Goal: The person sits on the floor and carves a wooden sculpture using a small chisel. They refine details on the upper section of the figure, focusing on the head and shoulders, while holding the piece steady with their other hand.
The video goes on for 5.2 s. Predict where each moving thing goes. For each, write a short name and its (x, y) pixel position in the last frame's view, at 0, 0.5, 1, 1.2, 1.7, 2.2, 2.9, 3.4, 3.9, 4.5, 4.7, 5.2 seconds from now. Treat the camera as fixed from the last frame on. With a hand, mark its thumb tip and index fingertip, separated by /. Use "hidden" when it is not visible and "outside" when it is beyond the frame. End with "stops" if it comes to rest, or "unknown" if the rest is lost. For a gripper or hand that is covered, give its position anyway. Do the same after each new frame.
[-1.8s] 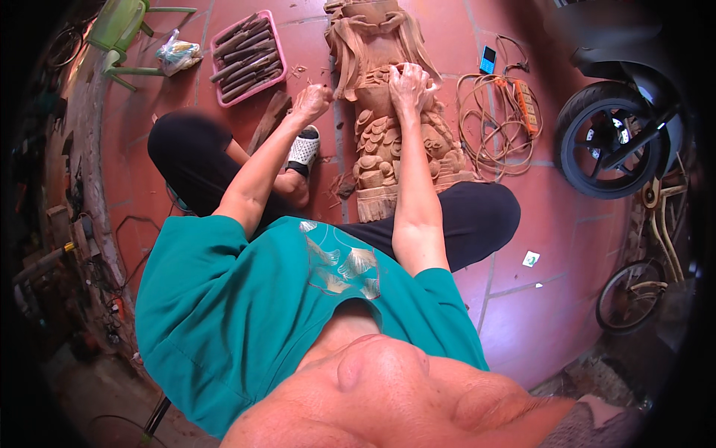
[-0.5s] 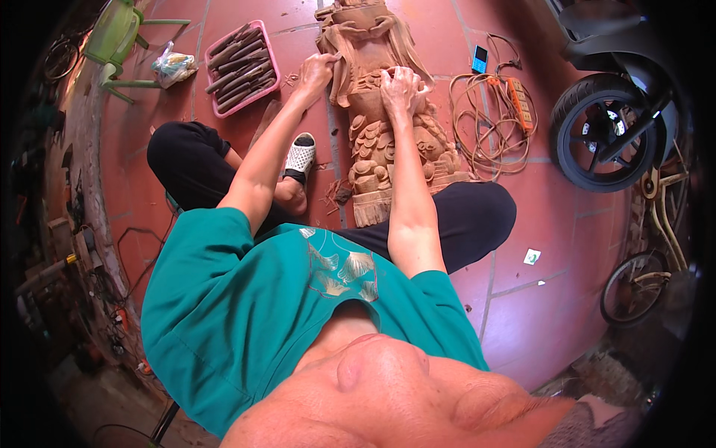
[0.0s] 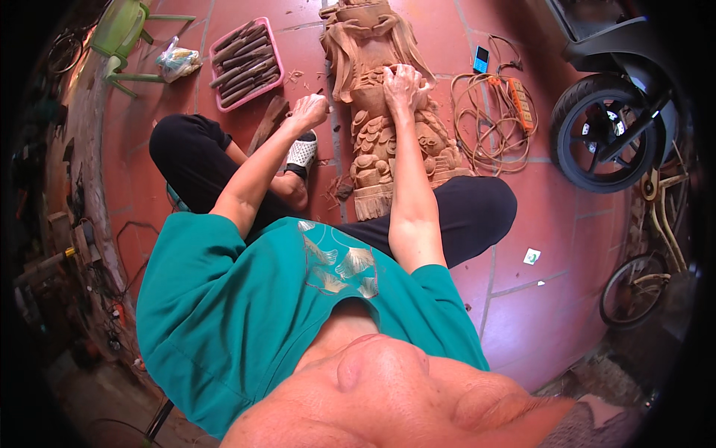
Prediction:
small carving tool: (329, 109) (339, 85) (340, 80) (343, 85) (338, 92) (346, 88) (345, 90) (343, 107) (341, 88) (343, 89) (346, 100) (345, 102)
left hand: (323, 107)/(324, 108) (334, 95)/(339, 91) (337, 84)/(338, 81) (337, 90)/(343, 83) (336, 92)/(333, 94) (345, 90)/(339, 96) (343, 92)/(338, 96) (342, 105)/(333, 110) (343, 88)/(334, 96) (342, 92)/(335, 99) (345, 103)/(341, 105) (343, 104)/(334, 111)

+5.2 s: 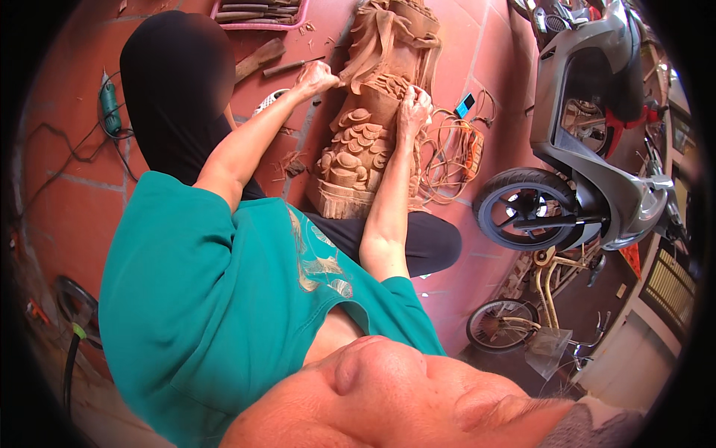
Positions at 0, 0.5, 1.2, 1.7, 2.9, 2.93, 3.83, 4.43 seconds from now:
small carving tool: (341, 83) (350, 86) (352, 69) (344, 82) (312, 115) (312, 115) (339, 71) (351, 62)
left hand: (339, 84)/(325, 84) (345, 86)/(339, 86) (354, 69)/(339, 74) (345, 81)/(332, 84) (316, 104)/(313, 98) (317, 103)/(312, 96) (342, 72)/(328, 72) (348, 65)/(337, 65)

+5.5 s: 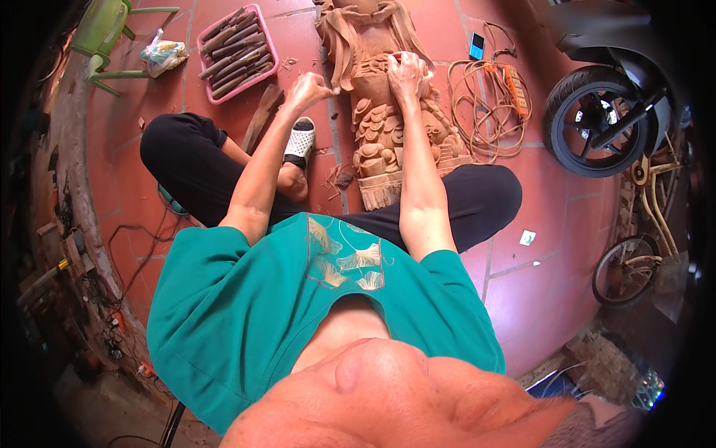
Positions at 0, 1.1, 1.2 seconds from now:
small carving tool: (335, 92) (348, 77) (348, 74)
left hand: (340, 94)/(322, 94) (347, 84)/(340, 75) (348, 85)/(342, 77)

